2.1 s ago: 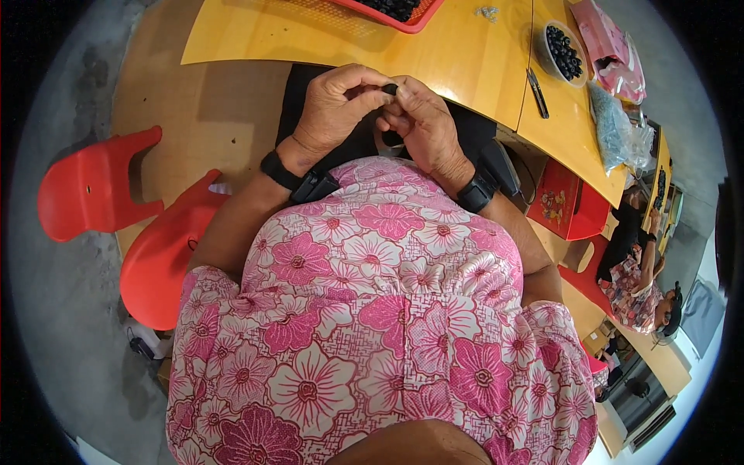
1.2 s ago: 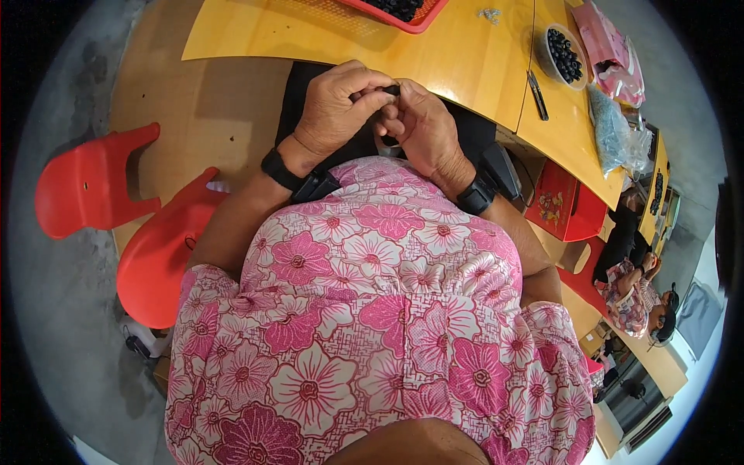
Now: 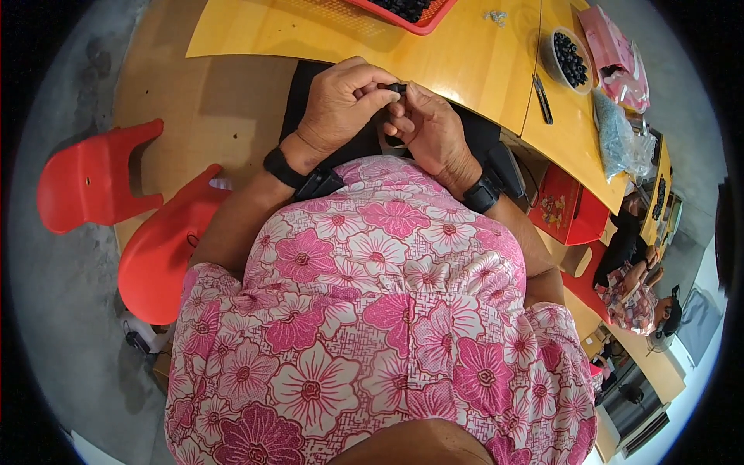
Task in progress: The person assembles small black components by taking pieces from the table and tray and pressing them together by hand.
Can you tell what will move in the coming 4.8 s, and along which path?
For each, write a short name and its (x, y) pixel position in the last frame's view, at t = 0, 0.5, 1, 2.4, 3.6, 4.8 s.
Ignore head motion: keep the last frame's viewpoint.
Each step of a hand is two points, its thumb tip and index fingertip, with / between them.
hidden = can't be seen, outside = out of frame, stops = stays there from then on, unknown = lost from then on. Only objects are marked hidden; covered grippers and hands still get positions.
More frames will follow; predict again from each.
left hand: (389, 95)/(390, 85) (384, 96)/(386, 85) (385, 97)/(390, 86) (414, 114)/(416, 82) (401, 96)/(407, 72) (365, 96)/(375, 83)
right hand: (416, 83)/(396, 96) (406, 84)/(386, 96) (407, 86)/(388, 97) (405, 103)/(402, 93) (433, 80)/(405, 90) (538, 59)/(523, 60)

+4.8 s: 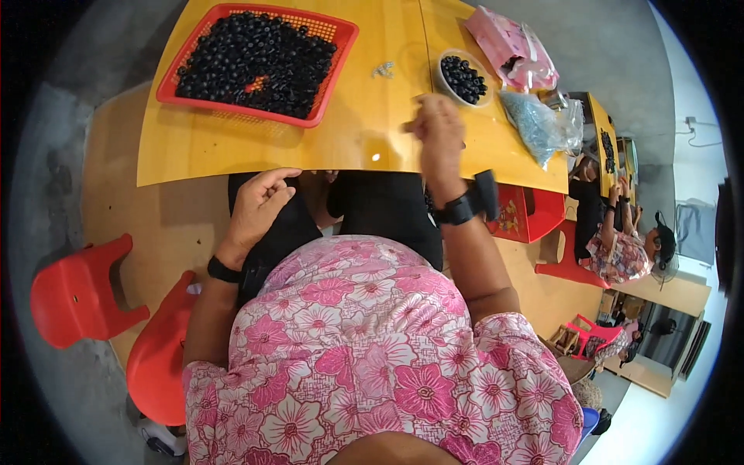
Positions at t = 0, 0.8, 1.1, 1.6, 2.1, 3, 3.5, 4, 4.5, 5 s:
black hollow round plastic shell: hidden hidden hidden hidden (334, 72) (339, 148) (331, 154) (272, 178) (195, 199) (128, 224)
left hand: (292, 189)/(298, 174) (290, 183)/(293, 170) (290, 180)/(291, 169) (290, 179)/(292, 168) (291, 177)/(292, 165) (341, 176)/(343, 152) (338, 177)/(340, 154) (334, 173)/(335, 165) (324, 173)/(332, 166) (295, 190)/(301, 185)
right hand: (429, 99)/(417, 105) (327, 54)/(316, 42) (310, 57)/(295, 48) (307, 61)/(296, 54) (312, 81)/(308, 64) (370, 158)/(357, 148) (356, 160)/(348, 156) (342, 163)/(331, 158) (356, 144)/(348, 139) (353, 142)/(348, 141)

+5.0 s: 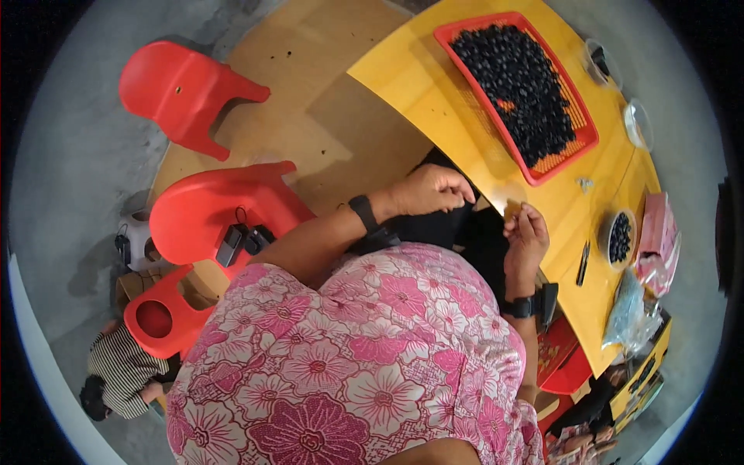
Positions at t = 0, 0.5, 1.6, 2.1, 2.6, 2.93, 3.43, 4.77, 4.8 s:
left hand: (461, 202)/(468, 203) (472, 208)/(476, 209) (482, 200)/(485, 200) (479, 194)/(483, 196) (424, 167)/(429, 164) (334, 138)/(341, 132) (288, 101)/(287, 96) (301, 113)/(302, 109) (301, 117)/(303, 114)
right hand: (525, 210)/(522, 205) (560, 179)/(560, 173) (546, 111)/(554, 107) (543, 112)/(554, 107) (535, 104)/(542, 94) (541, 113)/(544, 98) (424, 126)/(411, 90) (430, 142)/(429, 96) (429, 141)/(428, 97)

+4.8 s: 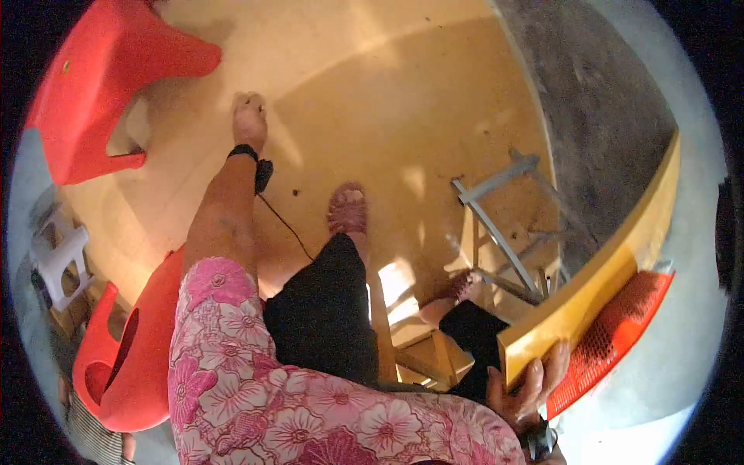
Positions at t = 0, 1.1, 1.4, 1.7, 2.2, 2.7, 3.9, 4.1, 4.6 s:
left hand: (259, 110)/(262, 103) (368, 274)/(377, 238) (452, 299)/(464, 261) (453, 301)/(465, 262) (527, 384)/(537, 366) (549, 440)/(558, 433) (513, 432)/(521, 421) stops
right hand: (496, 372)/(540, 361) (480, 351)/(519, 345) (473, 347)/(504, 342) (484, 360)/(500, 352) (465, 413)/(478, 408) (528, 434)/(538, 433) (506, 438)/(518, 435) (509, 438)/(518, 435) (509, 432)/(515, 429)

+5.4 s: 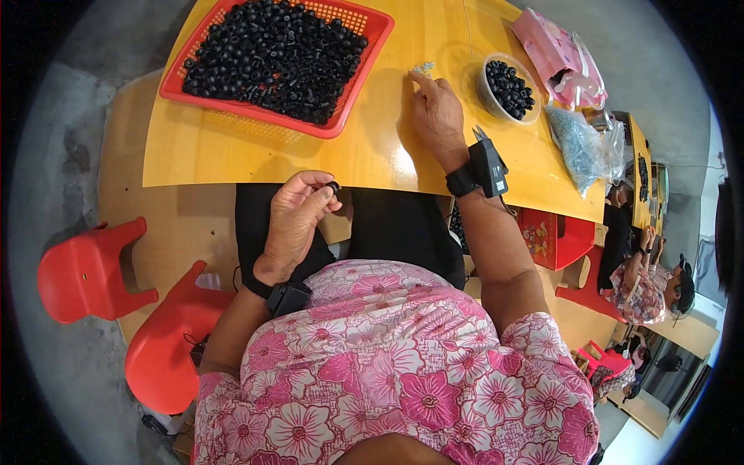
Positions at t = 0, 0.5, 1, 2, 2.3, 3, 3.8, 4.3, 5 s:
black hollow round plastic shell: (332, 187) (330, 186) (330, 187) (360, 208) (363, 204) (363, 203) (343, 194) (342, 193) (349, 208)
small metal spring: hidden hidden (415, 103) (371, 209) (369, 204) (364, 202) (345, 194) (344, 191) (352, 207)
left hand: (327, 191)/(329, 179) (323, 189)/(326, 176) (323, 190)/(326, 178) (353, 214)/(354, 193) (359, 210)/(360, 190) (356, 209)/(358, 190) (335, 201)/(337, 186) (336, 198)/(337, 182) (338, 214)/(340, 192)
right hand: (421, 94)/(415, 75) (423, 106)/(429, 96) (424, 108)/(421, 105) (382, 203)/(379, 183) (378, 200)/(373, 180) (399, 174)/(390, 164) (328, 99)/(320, 89) (324, 98)/(318, 91) (390, 193)/(381, 179)

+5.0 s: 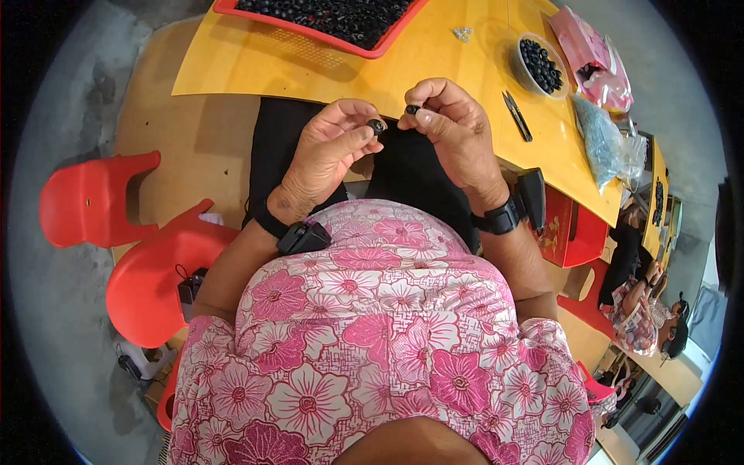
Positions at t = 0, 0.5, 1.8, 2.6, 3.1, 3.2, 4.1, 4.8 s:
black hollow round plastic shell: (375, 127) (389, 136) (389, 136) (388, 138) stops
small metal spring: (379, 127) (391, 136) hidden hidden hidden hidden hidden hidden
small black plastic insert: (412, 109) (407, 137) (401, 135) (398, 138) (397, 140) stops
left hand: (363, 129)/(369, 111) (375, 139)/(381, 118) (385, 143)/(387, 121) (383, 142)/(385, 119) (388, 145)/(386, 122) stops
right hand: (419, 115)/(413, 101) (411, 142)/(408, 120) (405, 141)/(404, 123) (404, 144)/(402, 123) (402, 142)/(396, 137) stops

